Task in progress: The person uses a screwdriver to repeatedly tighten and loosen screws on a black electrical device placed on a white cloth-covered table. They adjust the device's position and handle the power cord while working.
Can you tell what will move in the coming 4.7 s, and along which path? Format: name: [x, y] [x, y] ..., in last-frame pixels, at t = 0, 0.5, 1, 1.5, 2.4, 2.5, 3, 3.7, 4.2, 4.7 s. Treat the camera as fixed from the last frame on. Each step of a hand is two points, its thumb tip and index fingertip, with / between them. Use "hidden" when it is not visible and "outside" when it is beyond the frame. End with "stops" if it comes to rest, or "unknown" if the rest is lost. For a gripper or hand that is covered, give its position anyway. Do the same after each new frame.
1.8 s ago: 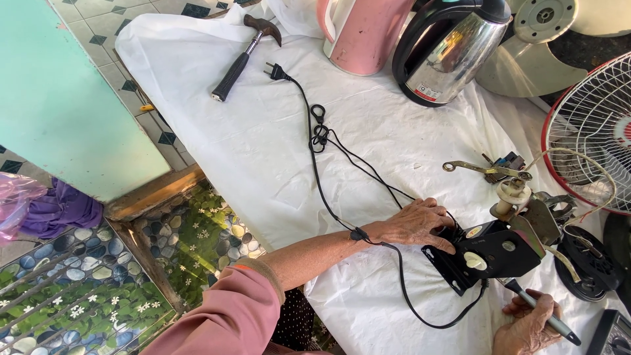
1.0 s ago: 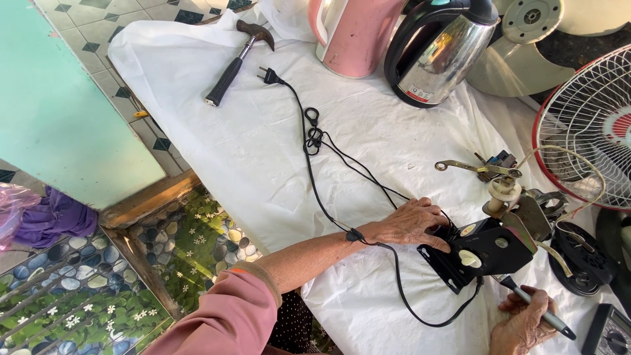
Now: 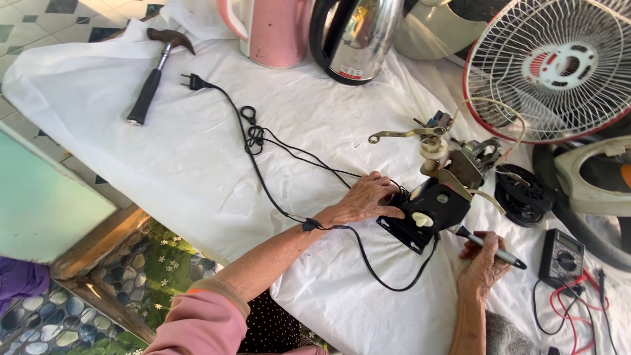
paintbrush with grey and black handle: [477, 240] [477, 241] [475, 240] [477, 241] [480, 243] [480, 243] [474, 241] [489, 246] [516, 255] [522, 244]
right hand: [489, 233]/[477, 235] [492, 231]/[477, 233] [491, 231]/[478, 233] [489, 233]/[477, 236] [489, 235]/[478, 238] [490, 233]/[477, 235] [490, 230]/[472, 234] [502, 231]/[483, 235] [543, 247]/[519, 250] [549, 249]/[530, 249]

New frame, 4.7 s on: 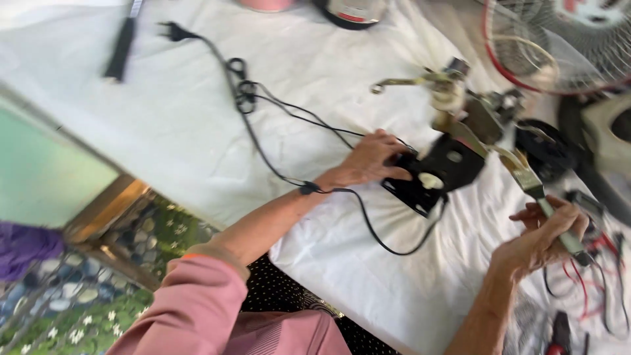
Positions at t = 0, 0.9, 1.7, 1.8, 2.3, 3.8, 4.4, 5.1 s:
paintbrush with grey and black handle: [543, 203] [453, 201] stops
right hand: [574, 209]/[550, 209] [451, 205]/[457, 181] [450, 206]/[456, 183] [450, 208]/[456, 182] [450, 207]/[456, 181] [445, 203]/[453, 196] [448, 199]/[454, 190] [451, 195]/[455, 188]

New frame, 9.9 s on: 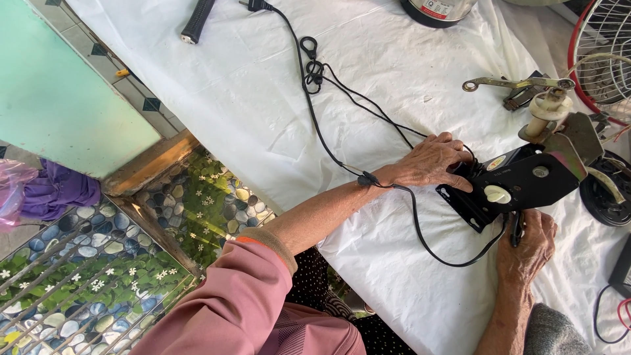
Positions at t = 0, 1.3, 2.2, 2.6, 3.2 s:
paintbrush with grey and black handle: [518, 225] [609, 226] [570, 235] [579, 237] [580, 240]
right hand: [513, 218]/[519, 209] outside/[623, 231] [596, 233]/[567, 230] [606, 237]/[595, 235] [600, 232]/[568, 229]

